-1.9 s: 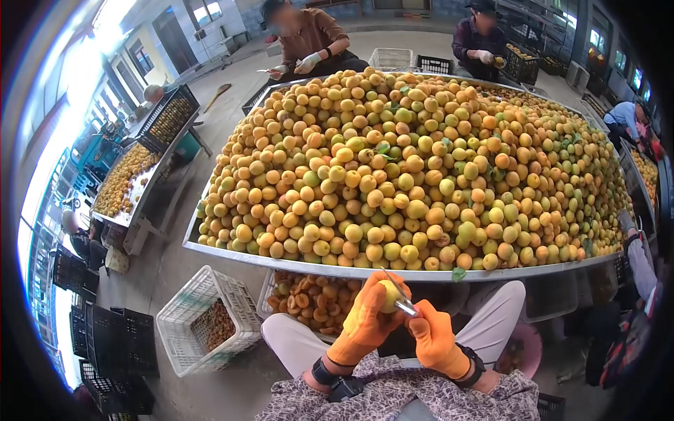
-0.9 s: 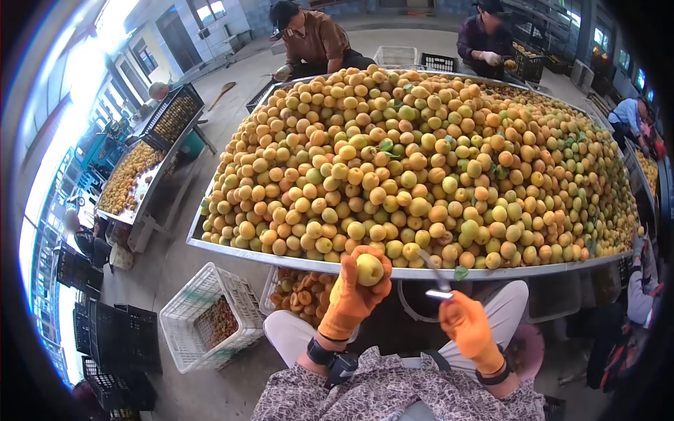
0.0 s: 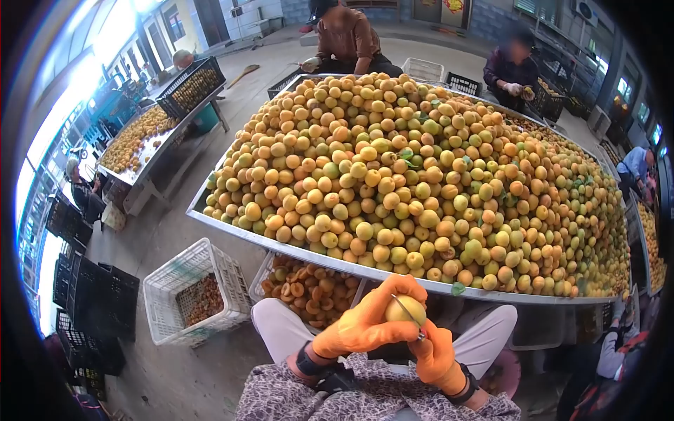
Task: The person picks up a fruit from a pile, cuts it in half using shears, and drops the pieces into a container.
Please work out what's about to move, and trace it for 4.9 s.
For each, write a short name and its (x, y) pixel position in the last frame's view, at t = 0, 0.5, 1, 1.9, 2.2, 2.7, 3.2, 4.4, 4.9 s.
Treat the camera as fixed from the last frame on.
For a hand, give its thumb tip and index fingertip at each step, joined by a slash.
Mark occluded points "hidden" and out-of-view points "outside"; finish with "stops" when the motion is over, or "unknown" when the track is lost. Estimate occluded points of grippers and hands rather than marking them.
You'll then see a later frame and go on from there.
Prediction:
red-handled curved knife: (419, 334) (423, 338) (423, 337) (428, 323) (440, 309) (399, 310) (413, 302) (347, 313) (346, 330)
yellow-green apricot: (405, 314) (405, 329) (404, 325) (411, 313) (375, 267) (398, 312) (402, 306) (335, 318) (359, 330)
left hand: (407, 332)/(415, 293) (415, 358)/(426, 317) (411, 354)/(420, 311) (423, 336)/(417, 293) (397, 288)/(393, 264) (402, 315)/(411, 287) (396, 296)/(402, 281) (319, 291)/(339, 308) (350, 301)/(364, 320)
right hand: (413, 340)/(408, 337) (413, 349)/(399, 328) (418, 345)/(408, 338) (421, 334)/(410, 334) (432, 322)/(426, 330) (400, 334)/(401, 290) (390, 322)/(398, 294) (337, 331)/(339, 306) (360, 332)/(362, 318)

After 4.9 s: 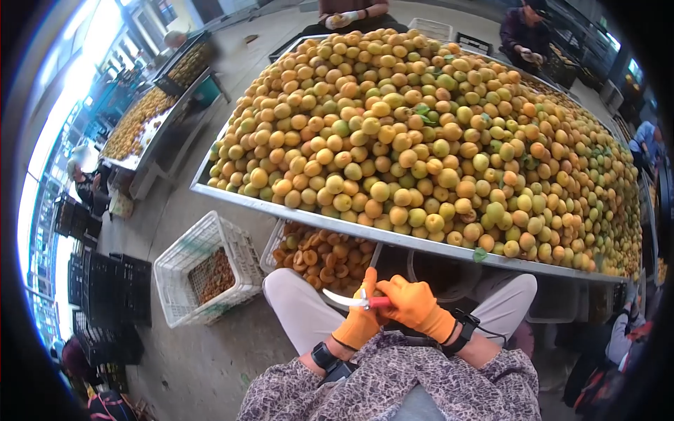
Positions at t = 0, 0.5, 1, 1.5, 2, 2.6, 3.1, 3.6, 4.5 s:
red-handled curved knife: (363, 302) (442, 268) (499, 263) (510, 257) (496, 247) (497, 227) (427, 279) (418, 287) (462, 263)
yellow-green apricot: (377, 302) (341, 273) hidden hidden hidden hidden hidden hidden hidden
golden yellow apricot: hidden hidden hidden (455, 191) (445, 215) (431, 246) (404, 267) (399, 276) (382, 249)
left hand: (367, 269)/(383, 291) (340, 250)/(344, 259) (454, 198)/(455, 185) (469, 199)/(463, 183) (458, 246)/(460, 223) (420, 228)/(437, 231) (380, 249)/(414, 252) (383, 261)/(406, 260) (359, 229)/(390, 232)
right hand: (379, 304)/(380, 288) (444, 275)/(447, 264) (488, 269)/(488, 264) (508, 271)/(499, 271) (495, 258)/(482, 261) (500, 241)/(487, 245) (440, 293)/(423, 302) (418, 302)/(413, 304) (466, 277)/(463, 288)

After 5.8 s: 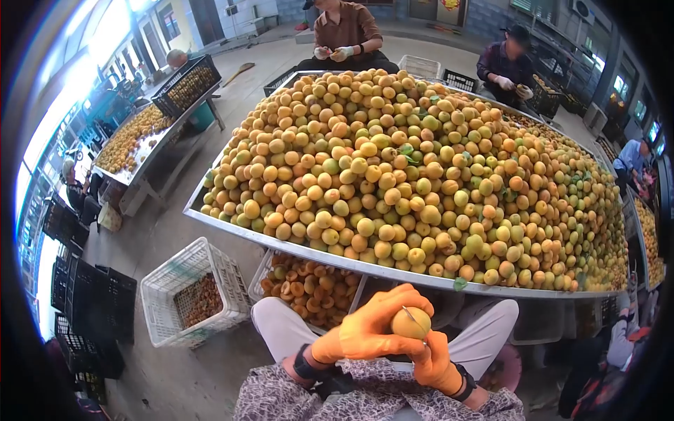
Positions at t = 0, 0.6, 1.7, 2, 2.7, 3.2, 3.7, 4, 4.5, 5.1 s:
red-handled curved knife: (423, 339) (421, 338) (463, 301) (399, 302) (435, 268) (398, 288) (406, 291) (404, 289) (364, 266) (444, 274)
golden yellow apricot: (411, 324) (404, 325) (377, 276) (398, 309) (416, 296) (382, 320) (389, 320) (397, 319) (352, 277) hidden
left hand: (419, 352)/(429, 311) (410, 356)/(426, 314) (379, 275)/(392, 263) (400, 293)/(412, 285) (369, 285)/(386, 288) (380, 348)/(380, 296) (386, 346)/(387, 313) (396, 341)/(395, 324) (402, 305)/(410, 294) (327, 229)/(321, 219)
right hand: (414, 345)/(403, 332) (417, 344)/(408, 337) (434, 323)/(439, 304) (396, 329)/(401, 286) (444, 293)/(407, 286) (382, 332)/(371, 310) (387, 332)/(376, 312) (394, 322)/(387, 314) (357, 290)/(364, 258) (435, 291)/(429, 291)

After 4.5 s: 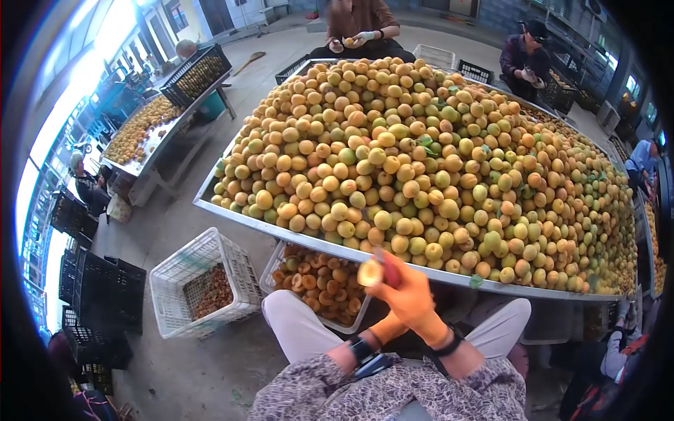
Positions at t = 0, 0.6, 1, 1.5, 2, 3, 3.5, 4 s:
red-handled curved knife: (383, 263) (464, 273) (457, 279) (437, 289) (428, 298) (413, 290) hidden hidden
pale yellow apricot: hidden (332, 217) (343, 206) (373, 254) (373, 247) hidden hidden hidden
left hand: (418, 301)/(425, 290) (343, 221)/(337, 211) (350, 213)/(345, 197) (363, 257)/(378, 236) (383, 251)/(374, 234) (377, 242)/(364, 239) (368, 138)/(366, 126) (438, 164)/(438, 158)
right hand: (375, 288)/(383, 255) (455, 290)/(448, 289) (451, 294)/(443, 296) (437, 306)/(422, 307) (425, 315)/(415, 317) (415, 304)/(405, 312) (481, 306)/(470, 304) (493, 296)/(485, 292)

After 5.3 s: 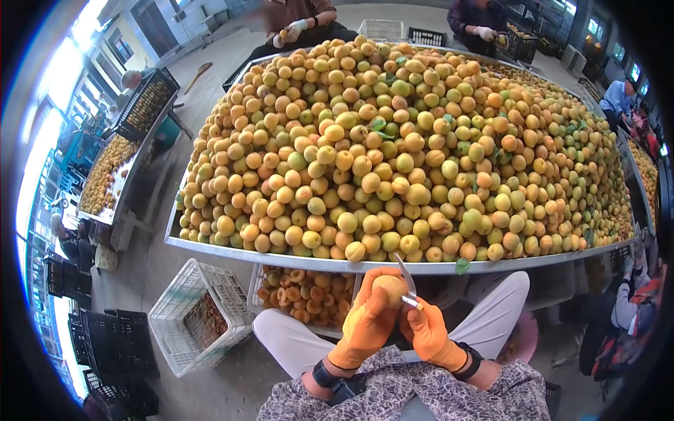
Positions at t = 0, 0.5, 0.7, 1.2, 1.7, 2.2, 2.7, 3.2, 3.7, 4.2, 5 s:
red-handled curved knife: (411, 300) (412, 304) (425, 300) (389, 328) (398, 337) (413, 362) (414, 363) (422, 360) (421, 357) (451, 323) (405, 333)
orange apricot: (389, 290) (369, 293) (347, 291) (360, 305) (369, 320) (383, 352) (384, 359) (392, 355) (398, 354) (350, 300) (412, 319)
left hand: (376, 290)/(397, 274) (374, 311)/(377, 273) (329, 298)/(359, 267) (344, 324)/(369, 277) (360, 345)/(379, 292) (376, 390)/(410, 319) (377, 389)/(408, 328) (381, 385)/(413, 326) (393, 387)/(417, 327) (354, 315)/(368, 288) (413, 317)/(411, 307)
right hand: (412, 311)/(398, 315) (428, 310)/(436, 339) (435, 314)/(431, 328) (401, 341)/(391, 350) (397, 346)/(391, 347) (408, 360)/(387, 331) (404, 362)/(381, 350) (401, 361)/(383, 349) (409, 359)/(387, 342) (416, 343)/(424, 342) (403, 340)/(409, 298)

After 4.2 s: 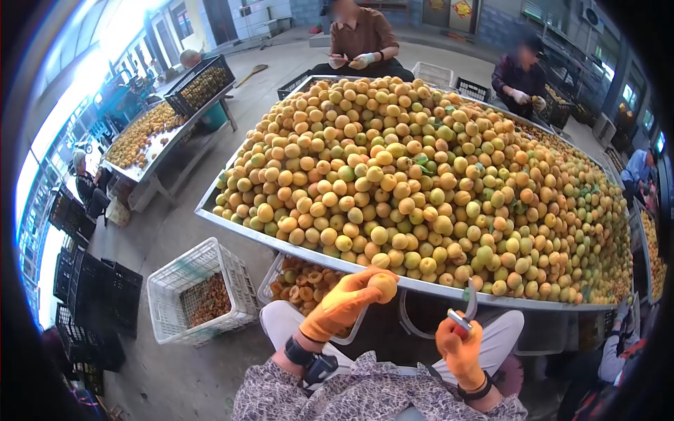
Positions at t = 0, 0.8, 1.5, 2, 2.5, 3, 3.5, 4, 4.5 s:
red-handled curved knife: (461, 319) (419, 328) (460, 289) (432, 308) (382, 343) (372, 292) (368, 307) (472, 299) (484, 305)
orange apricot: (382, 286) (425, 318) (432, 314) (413, 323) (384, 336) (372, 304) (363, 323) hidden hidden
left hand: (385, 297)/(397, 281) (427, 317)/(425, 311) (406, 307)/(408, 310) (399, 312)/(397, 320) (384, 329)/(380, 329) (371, 332)/(363, 331) (361, 308)/(364, 309) (373, 244)/(363, 223) (456, 190)/(452, 171)
right hand: (430, 331)/(435, 335) (414, 336)/(428, 296) (442, 315)/(422, 302) (406, 329)/(402, 323) (385, 350)/(383, 330) (365, 307)/(369, 284) (378, 316)/(376, 302) (466, 305)/(472, 296) (492, 314)/(481, 318)

